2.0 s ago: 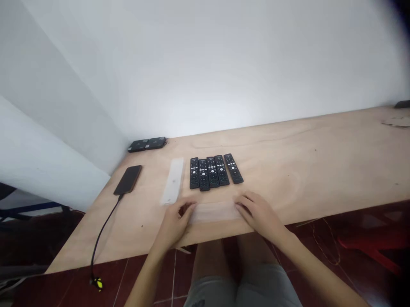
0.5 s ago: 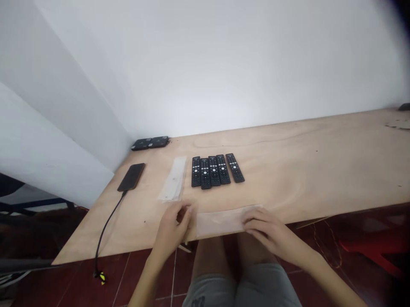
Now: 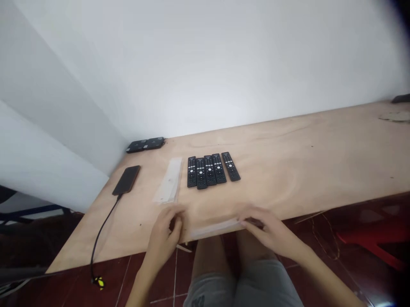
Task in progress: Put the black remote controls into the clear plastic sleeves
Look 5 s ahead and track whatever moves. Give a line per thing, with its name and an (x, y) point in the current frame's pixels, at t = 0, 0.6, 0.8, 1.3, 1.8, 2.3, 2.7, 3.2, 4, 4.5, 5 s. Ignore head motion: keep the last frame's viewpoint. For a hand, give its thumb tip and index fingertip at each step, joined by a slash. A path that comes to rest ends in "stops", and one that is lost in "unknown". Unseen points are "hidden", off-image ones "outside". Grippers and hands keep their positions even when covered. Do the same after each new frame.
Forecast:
clear plastic sleeve: (217, 227) (185, 209) (162, 181) (168, 181) stops
black remote control: (192, 171) (192, 171) (192, 171) (192, 171) (193, 171) (200, 202) (217, 212) (222, 205) stops
left hand: (181, 219)/(186, 211) (175, 200)/(174, 195) (161, 175)/(159, 172) (174, 170)/(172, 165) (182, 190)/(194, 178) (197, 221)/(209, 209) (204, 223)/(210, 208) (209, 205)/(209, 207) (211, 208)/(213, 198) (197, 217)/(197, 203) (212, 215)/(214, 203)
right hand: (241, 223)/(238, 227) (214, 216)/(211, 220) (227, 209)/(223, 210) (229, 209)/(225, 211) (229, 209)/(224, 212) (221, 233)/(218, 211) (241, 216)/(228, 205) (234, 211)/(228, 193) (233, 211)/(228, 199) stops

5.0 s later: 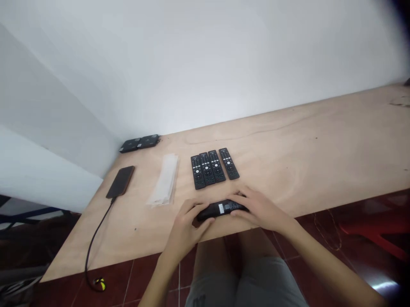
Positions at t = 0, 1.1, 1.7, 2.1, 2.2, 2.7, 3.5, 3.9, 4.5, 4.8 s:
clear plastic sleeve: (165, 179) (165, 182) (188, 188) (181, 197) (176, 201) (176, 219) (177, 221) (187, 230) (197, 218) (195, 219)
black remote control: (221, 208) (228, 200) (234, 208) (233, 206) (232, 207) (229, 208) (227, 210) (227, 212) (231, 212) (229, 207)
left hand: (210, 217)/(211, 204) (162, 203)/(164, 203) (206, 209)/(209, 207) (204, 216)/(212, 209) (204, 216)/(211, 208) (211, 219)/(212, 201) (208, 220)/(209, 202) (220, 221)/(225, 202) (213, 219)/(218, 200) (213, 217)/(217, 201)
right hand: (233, 213)/(224, 200) (234, 208)/(229, 192) (240, 216)/(231, 201) (238, 215)/(230, 200) (238, 216)/(229, 199) (235, 216)/(226, 199) (234, 220)/(225, 204) (234, 221)/(224, 205) (251, 200)/(241, 193) (256, 199)/(251, 191)

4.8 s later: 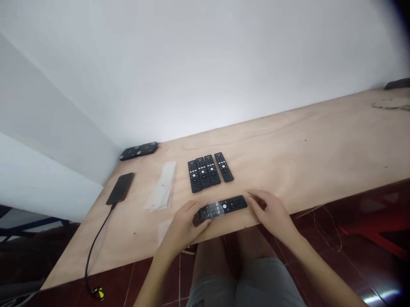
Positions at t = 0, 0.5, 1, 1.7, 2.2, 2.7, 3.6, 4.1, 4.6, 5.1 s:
clear plastic sleeve: (191, 220) (199, 220) (214, 212) (201, 226) (184, 211) (182, 182) stops
black remote control: (222, 207) (210, 215) (208, 214) (197, 216) (182, 203) (183, 177) stops
black remote control: (194, 176) (194, 176) (194, 176) (194, 176) (194, 176) (194, 176) (217, 215) (216, 212) stops
left hand: (208, 218)/(211, 203) (218, 218)/(221, 202) (220, 219)/(221, 202) (188, 215)/(198, 206) (186, 210)/(188, 201) (184, 182)/(189, 173) (200, 221)/(205, 211) (207, 215)/(209, 208) (201, 219)/(204, 207) (197, 222)/(198, 208)
right hand: (248, 199)/(243, 191) (234, 202)/(228, 196) (238, 201)/(235, 196) (231, 228)/(219, 218) (225, 224)/(219, 222) (225, 222)/(221, 223) (239, 209)/(230, 202) (229, 210)/(222, 201) (230, 215)/(223, 203) (231, 214)/(222, 202)

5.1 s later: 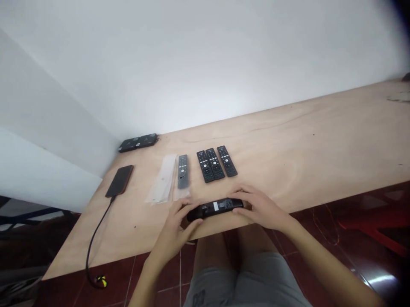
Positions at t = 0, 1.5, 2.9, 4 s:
black remote control: (217, 207) (230, 198) (230, 207) (226, 207)
clear plastic sleeve: (163, 179) (176, 191) (174, 218) (191, 216)
left hand: (199, 217)/(201, 203) (184, 211)/(188, 207) (210, 217)/(210, 200) (212, 216)/(215, 197)
right hand: (235, 210)/(226, 198) (238, 206)/(233, 193) (241, 211)/(232, 199) (253, 199)/(246, 190)

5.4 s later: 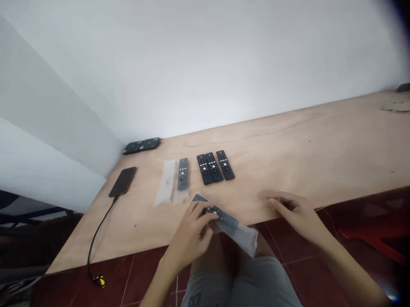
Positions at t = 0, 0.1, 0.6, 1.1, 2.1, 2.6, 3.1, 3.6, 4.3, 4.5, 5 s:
black remote control: (217, 215) (214, 219) (196, 196) (191, 173) stops
black remote control: (204, 169) (204, 169) (204, 169) (204, 169) (218, 209) (217, 209) (218, 209) (216, 210) (220, 208) (224, 204) (224, 203)
clear plastic sleeve: (225, 224) (223, 231) (199, 207) (191, 180) stops
left hand: (208, 223)/(220, 220) (212, 220)/(216, 222) (200, 196)/(204, 195) (193, 176)/(202, 169) (206, 213)/(209, 208) (208, 211)/(208, 206) (205, 219)/(208, 205) (200, 221)/(198, 204) (182, 207)/(186, 199) (160, 200)/(162, 197) (162, 205)/(164, 205)
right hand: (268, 200)/(263, 198) (260, 204)/(254, 201) (244, 200)/(238, 200) (243, 203)/(238, 204) (238, 203)/(229, 198) (229, 211)/(224, 198) (230, 214)/(223, 200) (229, 214)/(222, 201) (230, 211)/(222, 203) (232, 199)/(227, 204) (230, 212)/(225, 196)

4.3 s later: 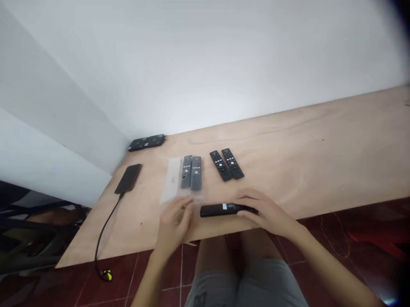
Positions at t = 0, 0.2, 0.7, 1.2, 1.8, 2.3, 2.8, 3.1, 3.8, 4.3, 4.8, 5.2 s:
black remote control: (227, 209) (232, 205) (231, 203) (253, 209) (250, 216) (243, 212) (239, 209) (237, 211) (225, 212) (220, 210) (201, 218) (223, 210)
clear plastic sleeve: (171, 180) (172, 180) (172, 181) (188, 202) (197, 195) (196, 191) (191, 196) (188, 200) (188, 217) (188, 217) (197, 219) (231, 209)
left hand: (188, 206)/(192, 198) (165, 199)/(167, 195) (168, 203)/(169, 204) (211, 216)/(213, 214) (219, 218)/(218, 213) (213, 220)/(219, 217) (213, 218)/(218, 214) (211, 220)/(216, 214) (221, 218)/(222, 205) (206, 221)/(208, 201) (225, 215)/(233, 199) (220, 220)/(223, 204)
right hand: (238, 212)/(229, 204) (241, 200)/(234, 204) (238, 213)/(232, 196) (261, 218)/(252, 202) (259, 226)/(248, 208) (254, 220)/(240, 202) (251, 219)/(237, 202) (249, 219)/(235, 202) (233, 220)/(220, 204) (246, 201)/(238, 192) (226, 209)/(220, 193) (258, 201)/(254, 189)

